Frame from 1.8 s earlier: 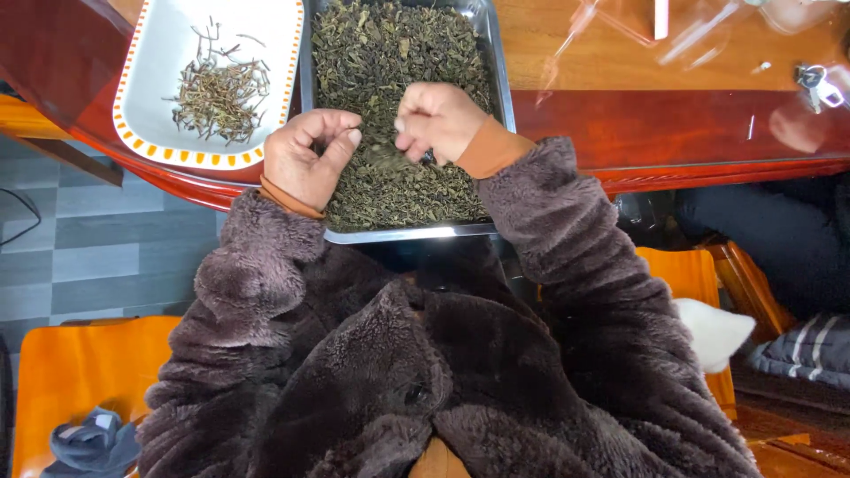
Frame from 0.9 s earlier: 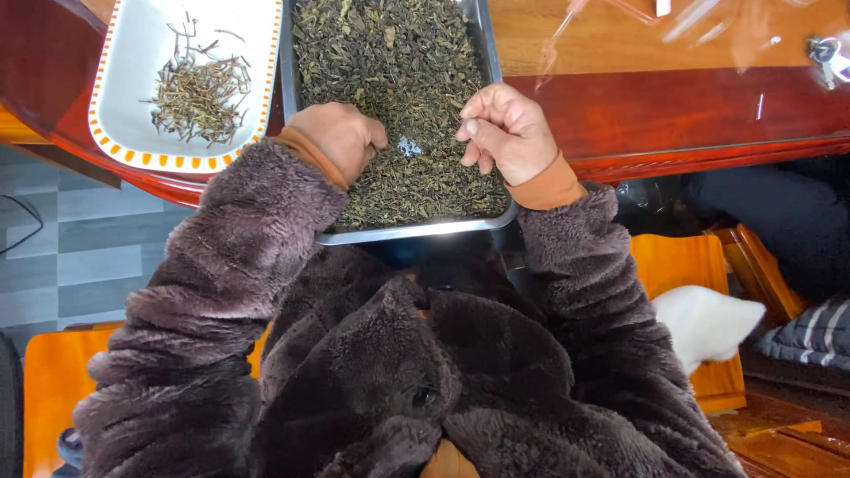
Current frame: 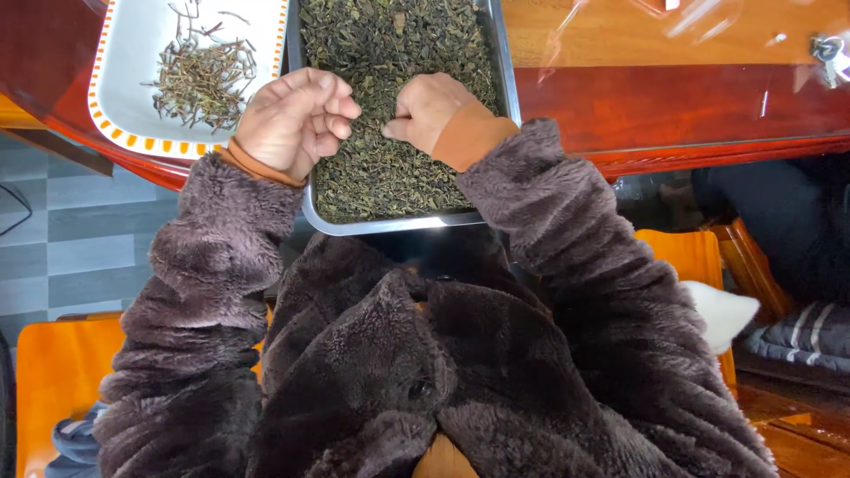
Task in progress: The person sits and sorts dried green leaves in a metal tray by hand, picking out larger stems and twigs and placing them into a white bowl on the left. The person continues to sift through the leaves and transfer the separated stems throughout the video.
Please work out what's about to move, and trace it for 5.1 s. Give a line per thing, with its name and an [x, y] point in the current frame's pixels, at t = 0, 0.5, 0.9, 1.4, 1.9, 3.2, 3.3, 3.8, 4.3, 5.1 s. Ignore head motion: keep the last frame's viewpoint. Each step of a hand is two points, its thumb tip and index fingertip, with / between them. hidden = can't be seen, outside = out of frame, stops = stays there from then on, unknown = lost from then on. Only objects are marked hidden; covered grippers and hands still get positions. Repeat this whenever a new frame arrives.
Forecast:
left hand: [334, 80]/[347, 88] [337, 105]/[338, 103] [336, 139]/[335, 141] [377, 121]/[371, 116] [358, 125]/[353, 121] [373, 124]/[374, 135] [368, 129]/[366, 133] [319, 108]/[320, 124] [282, 168]/[277, 150] [297, 86]/[340, 73]
right hand: [385, 130]/[413, 138] [430, 127]/[436, 132] [470, 122]/[478, 122] [494, 101]/[476, 106] [457, 94]/[468, 95] [447, 112]/[436, 116] [430, 109]/[418, 122] [438, 103]/[433, 101] [409, 91]/[399, 103] [309, 86]/[310, 109]

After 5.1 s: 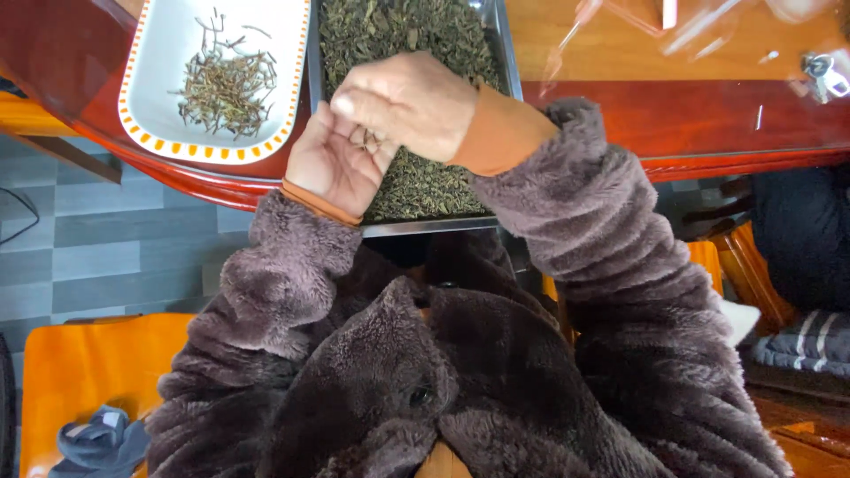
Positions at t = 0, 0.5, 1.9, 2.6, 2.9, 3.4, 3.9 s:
left hand: [322, 99]/[363, 88] outside [368, 174]/[360, 139] stops
right hand: [342, 101]/[340, 122] [523, 123]/[516, 126] [493, 118]/[501, 124] [500, 118]/[501, 118] [495, 131]/[495, 129] [492, 134]/[495, 139] [490, 110]/[488, 120]

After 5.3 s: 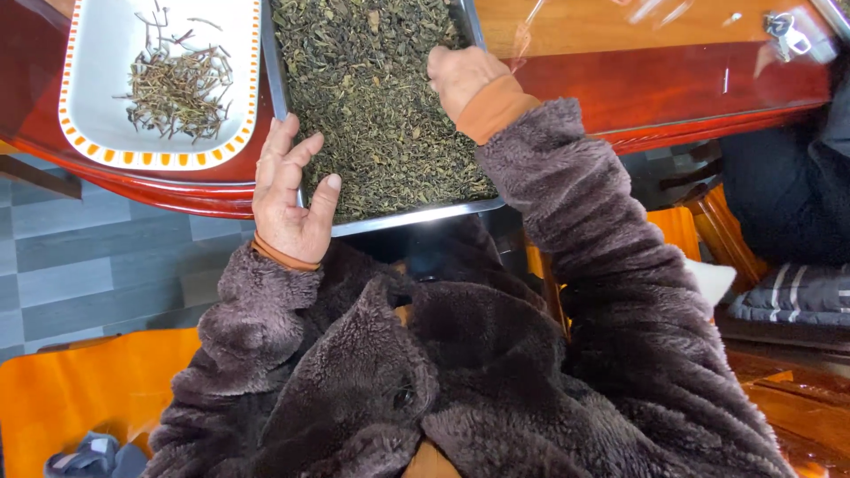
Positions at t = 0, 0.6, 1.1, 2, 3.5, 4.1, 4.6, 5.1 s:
left hand: [331, 175]/[316, 139] [334, 177]/[321, 141] [351, 175]/[349, 147] [353, 172]/[353, 150] [175, 35]/[219, 22] [260, 57]/[244, 21] [335, 96]/[320, 88] [319, 72]/[310, 91]
right hand: [446, 85]/[439, 83] [434, 75]/[436, 88] [442, 72]/[435, 88] [421, 106]/[421, 109] [450, 77]/[453, 94] [444, 98]/[445, 108] [452, 102]/[458, 110] [443, 91]/[449, 92]

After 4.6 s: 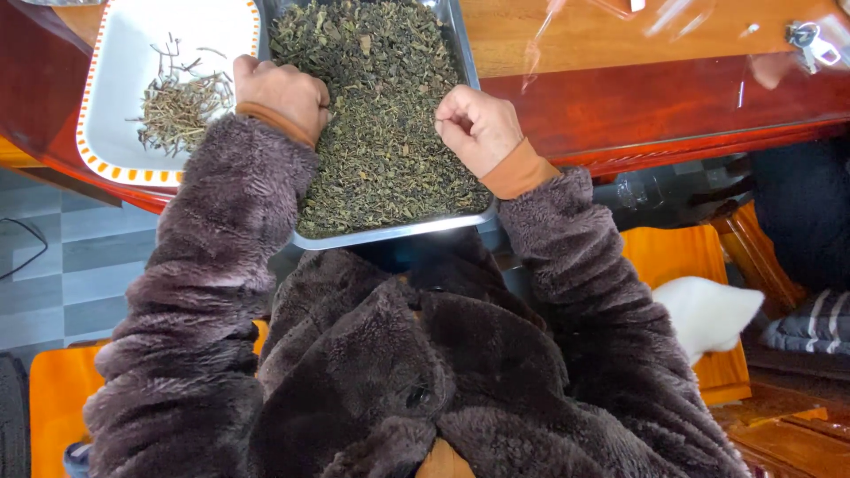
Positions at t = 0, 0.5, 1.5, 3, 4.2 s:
left hand: [334, 116]/[321, 109] [320, 95]/[311, 111] [266, 83]/[303, 76] [338, 116]/[310, 116] [343, 108]/[337, 116]
right hand: [440, 122]/[444, 130] [432, 111]/[437, 113] [386, 83]/[391, 90] [436, 115]/[434, 123] [414, 96]/[413, 104]

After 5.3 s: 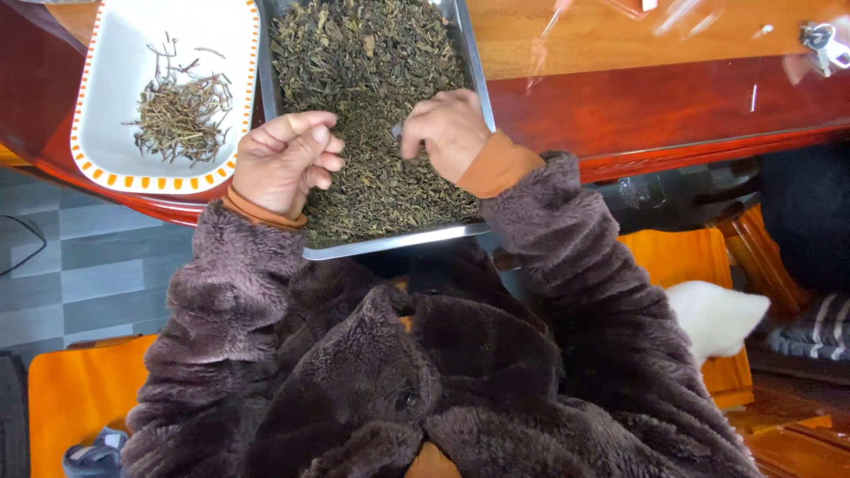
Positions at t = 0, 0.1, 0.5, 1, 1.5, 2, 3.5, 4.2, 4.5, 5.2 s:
left hand: [327, 132]/[333, 116] [331, 129]/[338, 117] [318, 116]/[333, 106] [344, 113]/[358, 119] [400, 145]/[402, 141] [329, 99]/[325, 111] [359, 152]/[358, 140] [322, 105]/[320, 122] [284, 118]/[279, 118] [307, 119]/[315, 106]
right hand: [423, 142]/[404, 159] [423, 117]/[413, 151] [393, 150]/[357, 155] [464, 123]/[452, 133] [463, 130]/[452, 138] [424, 126]/[410, 129] [411, 125]/[408, 129] [416, 134]/[408, 129] [349, 145]/[362, 153] [387, 124]/[386, 133]

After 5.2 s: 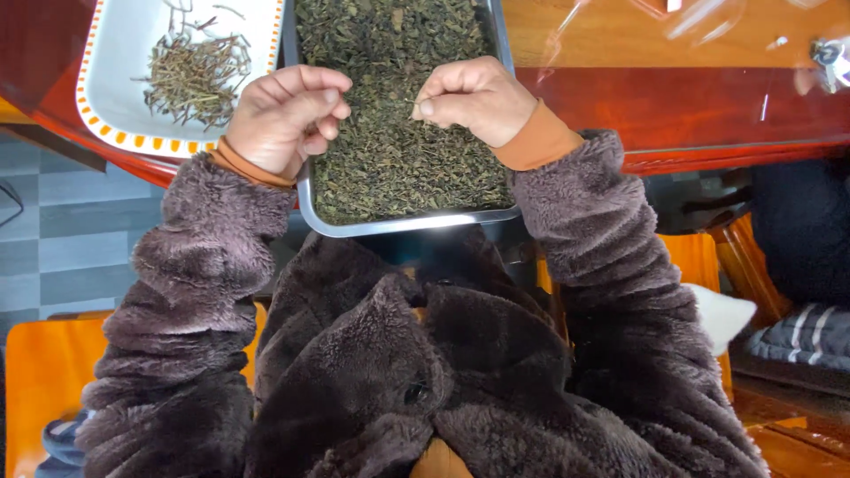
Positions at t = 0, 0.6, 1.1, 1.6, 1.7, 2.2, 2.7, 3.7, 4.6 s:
thin dried stem: [420, 113] [487, 120] hidden hidden hidden hidden hidden hidden hidden
left hand: [338, 95]/[348, 82] [430, 153]/[430, 147] [424, 150]/[425, 156] [425, 156]/[421, 162] [425, 154]/[421, 159] [399, 137]/[399, 137] [426, 158]/[424, 153] [431, 132]/[433, 133] [427, 122]/[425, 128]
right hand: [420, 107]/[418, 116] [481, 126]/[492, 124] [471, 126]/[464, 119] [474, 108]/[467, 96] [474, 106]/[464, 89] [461, 133]/[449, 138] [470, 122]/[464, 130] [471, 114]/[463, 107] [463, 96]/[453, 87]

